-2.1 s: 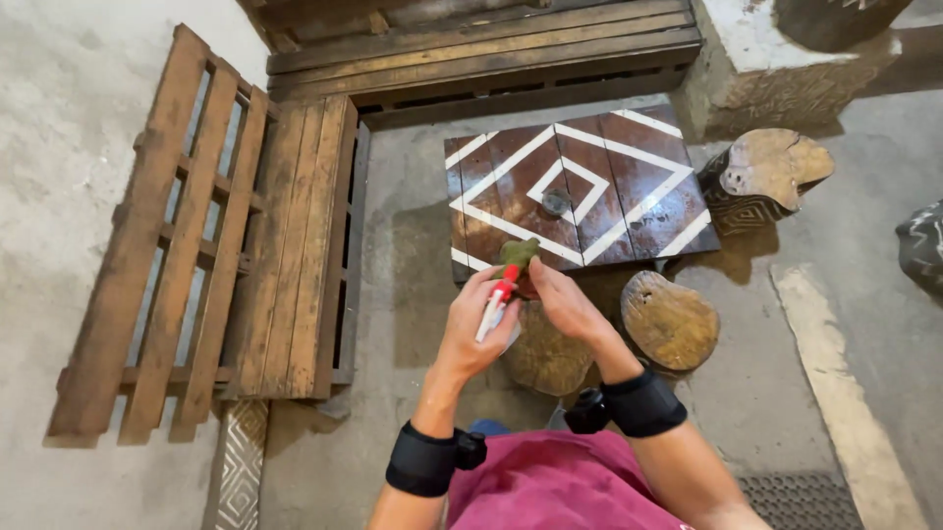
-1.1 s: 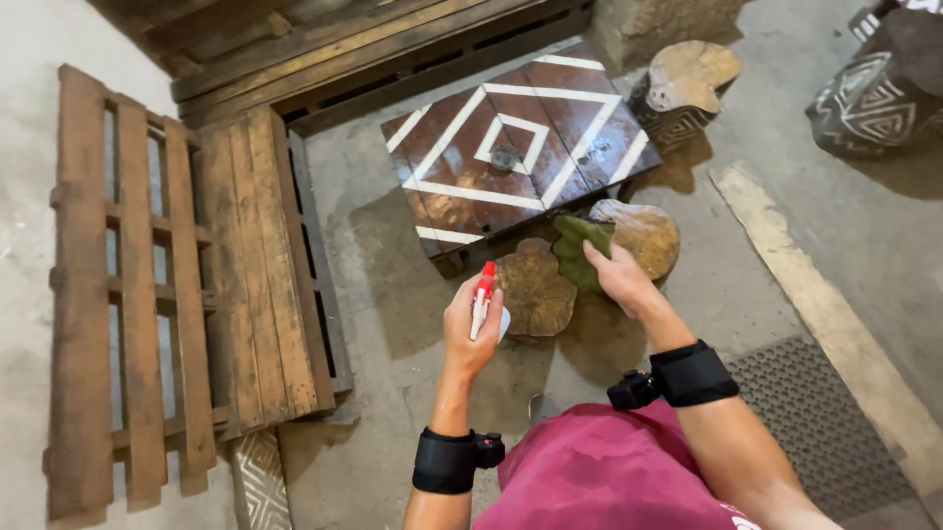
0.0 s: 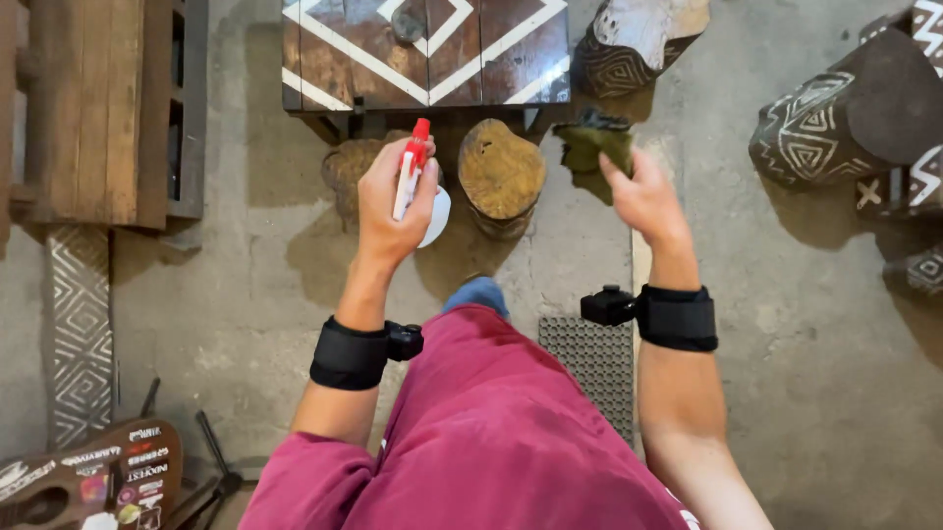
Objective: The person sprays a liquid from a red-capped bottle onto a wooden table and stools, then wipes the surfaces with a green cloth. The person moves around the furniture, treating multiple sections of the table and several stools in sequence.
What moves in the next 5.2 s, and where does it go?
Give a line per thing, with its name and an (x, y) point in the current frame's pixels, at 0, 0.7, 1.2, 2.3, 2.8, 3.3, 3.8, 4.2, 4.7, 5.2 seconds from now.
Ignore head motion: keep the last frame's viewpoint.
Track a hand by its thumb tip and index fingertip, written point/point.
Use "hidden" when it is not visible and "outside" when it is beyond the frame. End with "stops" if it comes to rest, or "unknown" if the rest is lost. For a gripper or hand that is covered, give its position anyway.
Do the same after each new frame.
white spray bottle with red nozzle: (417, 183) (594, 41) (652, 16) outside outside outside outside outside outside outside
green cloth: (592, 150) (723, 68) (732, 34) outside outside outside outside outside outside outside
left hand: (430, 164)/(425, 143) (613, 27)/(609, 7) outside outside outside outside outside outside outside outside
right hand: (602, 158)/(592, 147) (732, 72)/(720, 58) (747, 28)/(732, 26) outside outside outside outside outside outside outside

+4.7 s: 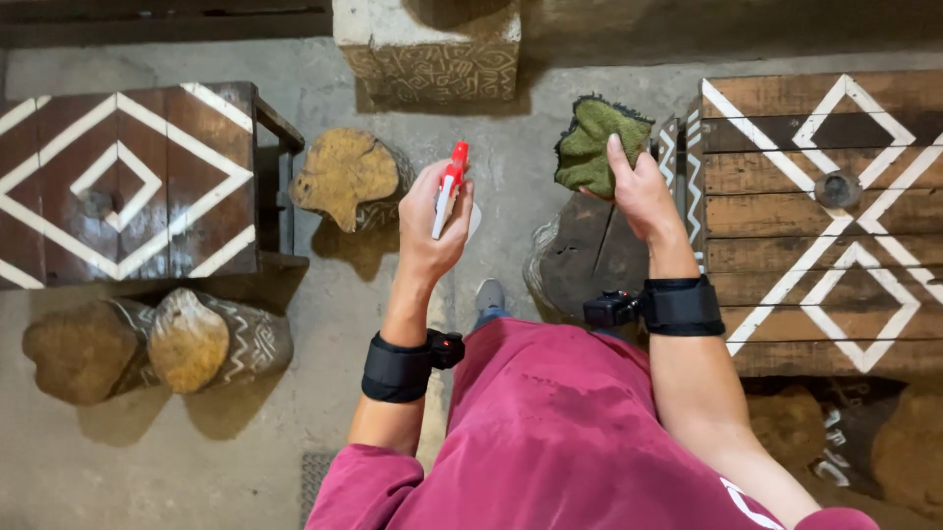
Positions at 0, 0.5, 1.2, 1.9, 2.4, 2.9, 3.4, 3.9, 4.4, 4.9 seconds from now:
white spray bottle with red nozzle: (451, 196) (601, 272) (709, 317) (645, 343) (716, 348) (693, 318) (612, 283) (601, 275) (595, 281) (570, 276)
green cloth: (600, 144) (712, 199) (667, 246) (683, 245) (779, 213) (745, 227) (682, 242) (667, 241) (648, 232) (595, 224)
left hand: (469, 186)/(460, 166) (618, 243)/(611, 231) (750, 321)/(719, 281) (670, 330)/(662, 315) (730, 328)/(719, 312) (712, 301)/(700, 291) (626, 274)/(613, 276) (612, 265)/(602, 274) (604, 269)/(596, 282) (579, 263)/(568, 261)
right hand: (615, 139)/(594, 139) (718, 196)/(706, 179) (653, 263)/(626, 258) (715, 234)/(687, 231) (817, 202)/(771, 194) (772, 220)/(737, 213) (704, 243)/(689, 232) (684, 247)/(673, 236) (653, 235)/(645, 228) (582, 256)/(577, 229)

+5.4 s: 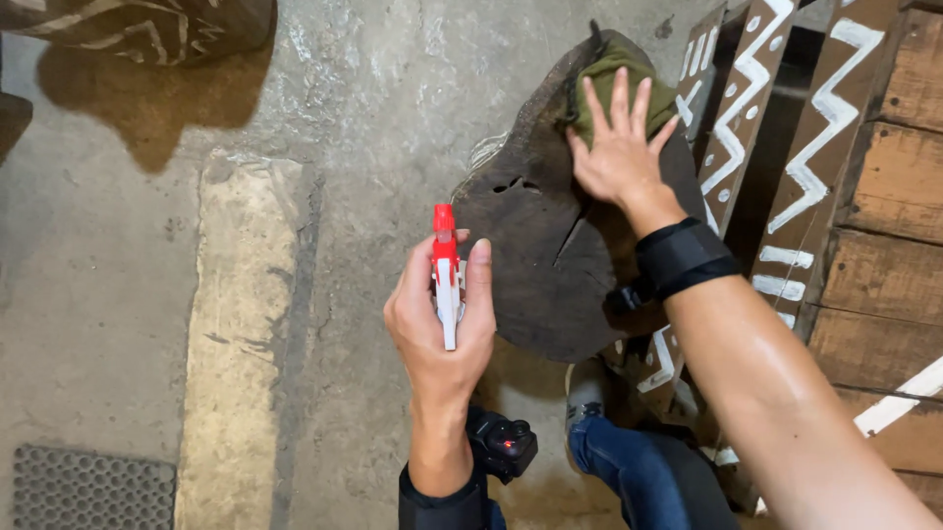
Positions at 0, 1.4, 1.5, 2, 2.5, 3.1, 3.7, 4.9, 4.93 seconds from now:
white spray bottle with red nozzle: (448, 280) (452, 282) (458, 280) (404, 299) (415, 314) (443, 357) (439, 367) (545, 362) (548, 359)
green cloth: (620, 91) (529, 156) (533, 152) (568, 100) (486, 188) (500, 235) (579, 155) (537, 252) (540, 247)
left hand: (480, 246)/(456, 236) (482, 249)/(461, 239) (489, 247)/(468, 237) (424, 263)/(410, 251) (434, 287)/(414, 271) (464, 329)/(446, 312) (458, 341)/(439, 324) (576, 338)/(562, 317) (580, 335)/(566, 316)
right hand: (567, 133)/(588, 79) (506, 225)/(482, 172) (516, 213)/(490, 160) (523, 152)/(520, 100) (464, 247)/(437, 198) (496, 295)/(468, 249) (531, 199)/(538, 143) (551, 307)/(524, 267) (553, 302)/(529, 259)

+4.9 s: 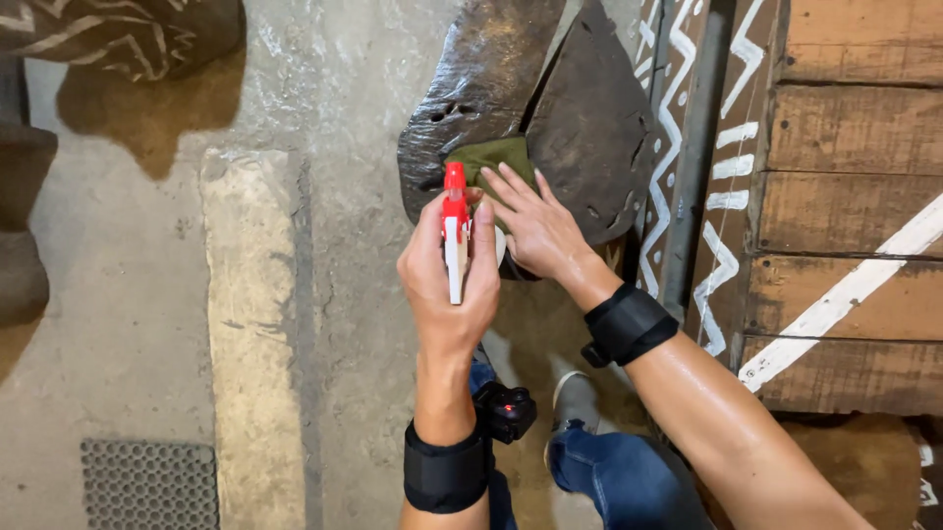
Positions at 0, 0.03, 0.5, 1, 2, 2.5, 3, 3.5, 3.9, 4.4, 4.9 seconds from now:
white spray bottle with red nozzle: (458, 236) (463, 233) (566, 210) (585, 233) (478, 153) (475, 169) (508, 188) (491, 110) (496, 133) (497, 237) (475, 263)
green cloth: (491, 177) (493, 172) (698, 131) (703, 145) (611, 40) (603, 58) (576, 137) (610, 37) (577, 87) (549, 158) (630, 124)
left hand: (485, 207)/(468, 188) (490, 205)/(472, 188) (608, 196)/(576, 186) (621, 220)/(586, 241) (521, 123)/(497, 122) (514, 142)/(494, 144) (546, 158)/(522, 139) (535, 84)/(507, 66) (538, 108)/(515, 89) (526, 209)/(505, 193) (506, 230)/(485, 219)
right hand: (515, 231)/(480, 193) (516, 226)/(484, 185) (709, 141)/(668, 160) (722, 153)/(689, 144) (580, 69)/(602, 13) (552, 116)/(551, 63) (543, 192)/(536, 134) (567, 78)/(582, 21) (535, 147)/(533, 88) (533, 219)/(513, 161) (589, 177)/(602, 120)

